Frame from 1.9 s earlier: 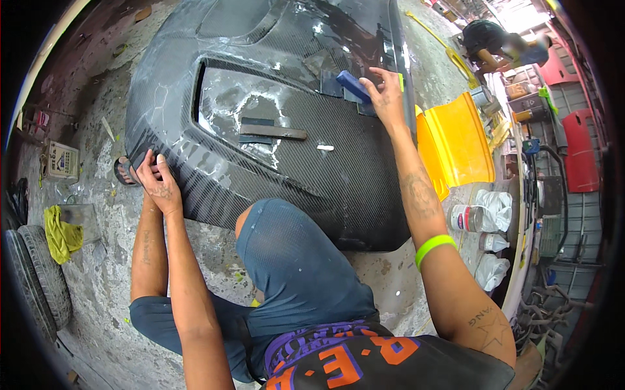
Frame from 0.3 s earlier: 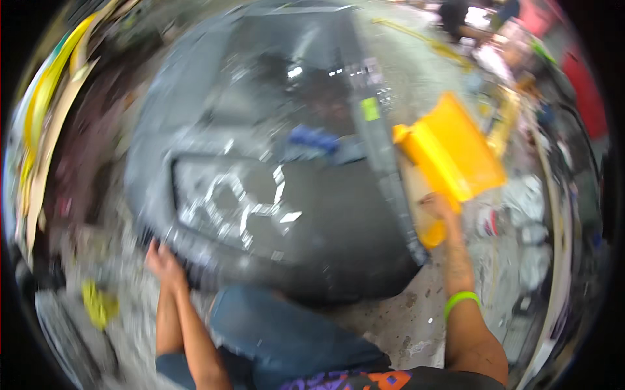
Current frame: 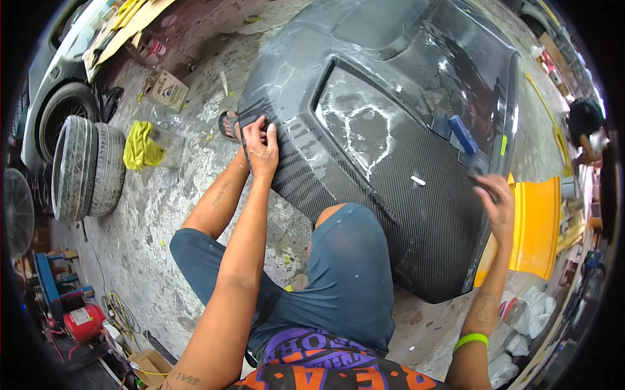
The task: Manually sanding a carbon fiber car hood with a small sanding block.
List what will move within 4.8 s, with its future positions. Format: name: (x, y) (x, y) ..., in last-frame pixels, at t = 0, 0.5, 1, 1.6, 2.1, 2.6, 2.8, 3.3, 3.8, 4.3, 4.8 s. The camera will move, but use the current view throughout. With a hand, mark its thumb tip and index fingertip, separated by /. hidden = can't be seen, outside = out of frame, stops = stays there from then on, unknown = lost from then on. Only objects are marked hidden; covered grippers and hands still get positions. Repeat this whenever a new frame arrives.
thin dark sanding block with sandpaper: (478, 182) (369, 112) (370, 109) (347, 124) (355, 129) (361, 90) (352, 110) (349, 122) (353, 121) (355, 116) (354, 115)
left hand: (273, 126)/(264, 116) (294, 126)/(281, 116) (291, 118)/(279, 110) (286, 128)/(275, 121) (284, 126)/(272, 116) (281, 125)/(271, 116) stops
right hand: (477, 193)/(478, 180) (360, 119)/(353, 112) (367, 113)/(360, 104) (340, 123)/(332, 117) (347, 134)/(342, 127) (353, 100)/(347, 93) (348, 120)/(342, 110) (345, 135)/(339, 126) (345, 128)/(339, 119) stops

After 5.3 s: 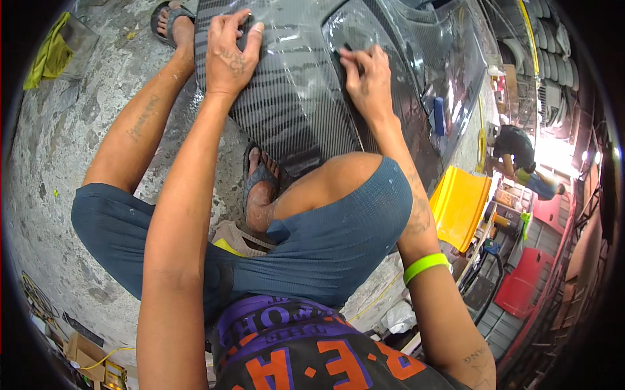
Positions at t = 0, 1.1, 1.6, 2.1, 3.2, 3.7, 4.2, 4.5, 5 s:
right hand: (345, 68)/(344, 59) (347, 62)/(345, 55) (347, 62)/(346, 57) (348, 68)/(344, 62) (354, 57)/(345, 51) (358, 56)/(349, 52) (356, 61)/(345, 57) (351, 65)/(340, 61) (351, 66)/(340, 59)

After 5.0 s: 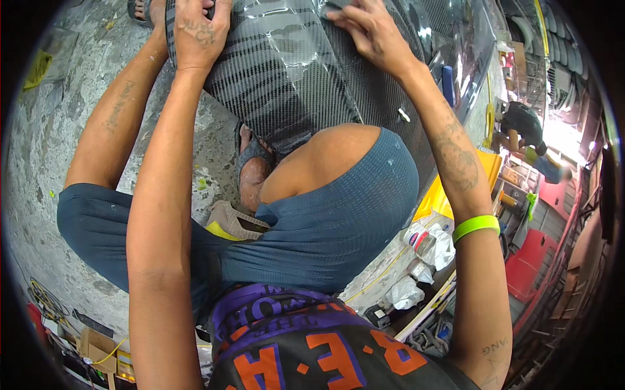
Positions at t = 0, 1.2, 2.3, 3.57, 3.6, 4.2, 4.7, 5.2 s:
thin dark sanding block with sandpaper: (332, 11) hidden (341, 26) (406, 40) (390, 28) (335, 11) (335, 6) (336, 14)
left hand: outside outside outside (227, 15)/(221, 1) (229, 21)/(221, 4) (238, 48)/(225, 19) (241, 44)/(227, 17) (240, 42)/(229, 17)
right hand: (350, 25)/(337, 18) (342, 19)/(335, 13) (343, 34)/(336, 27) (406, 46)/(406, 33) (396, 39)/(393, 25) (339, 25)/(331, 16) (346, 16)/(337, 10) (344, 18)/(337, 13)

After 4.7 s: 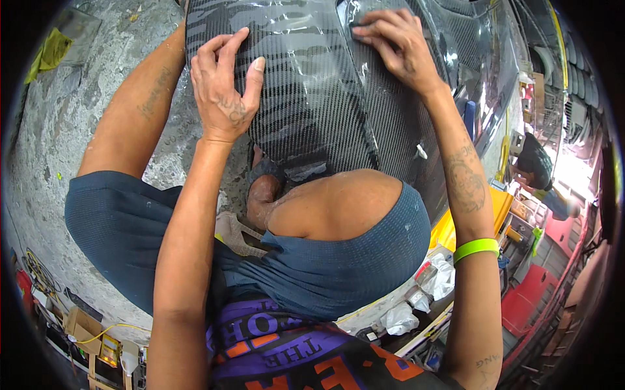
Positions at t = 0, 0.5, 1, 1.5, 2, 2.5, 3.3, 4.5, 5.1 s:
thin dark sanding block with sandpaper: (358, 27) (359, 36) (355, 28) (357, 25) (360, 35) (362, 42) (360, 27) (446, 69) (371, 25)
left hand: (259, 60)/(245, 30) (257, 58)/(247, 30) (256, 58)/(245, 29) (258, 57)/(249, 30) (258, 57)/(248, 30) (257, 57)/(246, 29) (261, 54)/(250, 27) (370, 57)/(351, 19) (275, 12)/outside
right hand: (369, 39)/(360, 32) (367, 41)/(360, 35) (364, 42)/(356, 36) (362, 37)/(357, 31) (362, 42)/(358, 36) (366, 52)/(357, 41) (362, 34)/(354, 26) (443, 75)/(444, 64) (375, 41)/(371, 31)

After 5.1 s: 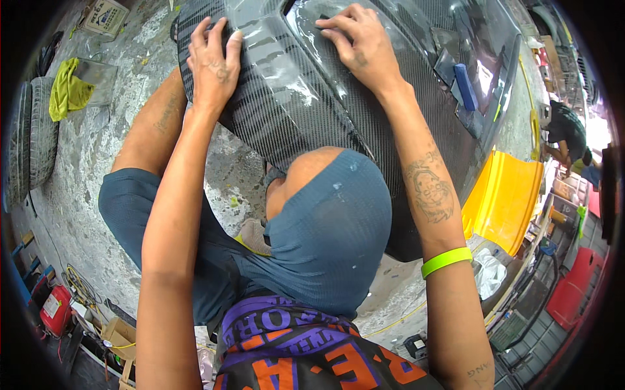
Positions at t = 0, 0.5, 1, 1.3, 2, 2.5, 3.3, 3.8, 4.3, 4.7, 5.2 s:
thin dark sanding block with sandpaper: (325, 20) (327, 47) (314, 22) (312, 26) (317, 38) hidden hidden (327, 29) (315, 35) (330, 32) (323, 39)
right hand: (334, 33)/(328, 25) (328, 51)/(322, 46) (325, 34)/(316, 27) (313, 31)/(307, 25) (327, 42)/(323, 38) (328, 10)/(324, 7) (323, 33)/(316, 29) (335, 33)/(330, 32) (325, 38)/(319, 36) (336, 37)/(330, 34) (333, 40)/(326, 36)

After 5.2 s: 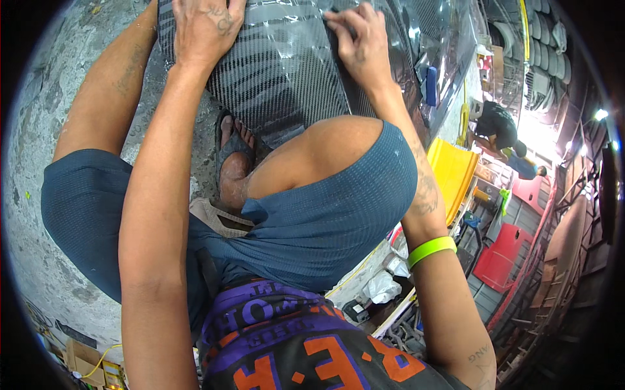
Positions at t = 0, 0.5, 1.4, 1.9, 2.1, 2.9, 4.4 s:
thin dark sanding block with sandpaper: (331, 14) (331, 8) outside (329, 18) hidden hidden (449, 158)
right hand: (340, 17)/(336, 12) (341, 6)/(340, 3) (333, 10)/(326, 5) (333, 22)/(327, 18) outside (349, 36)/(317, 17) (451, 99)/(463, 96)

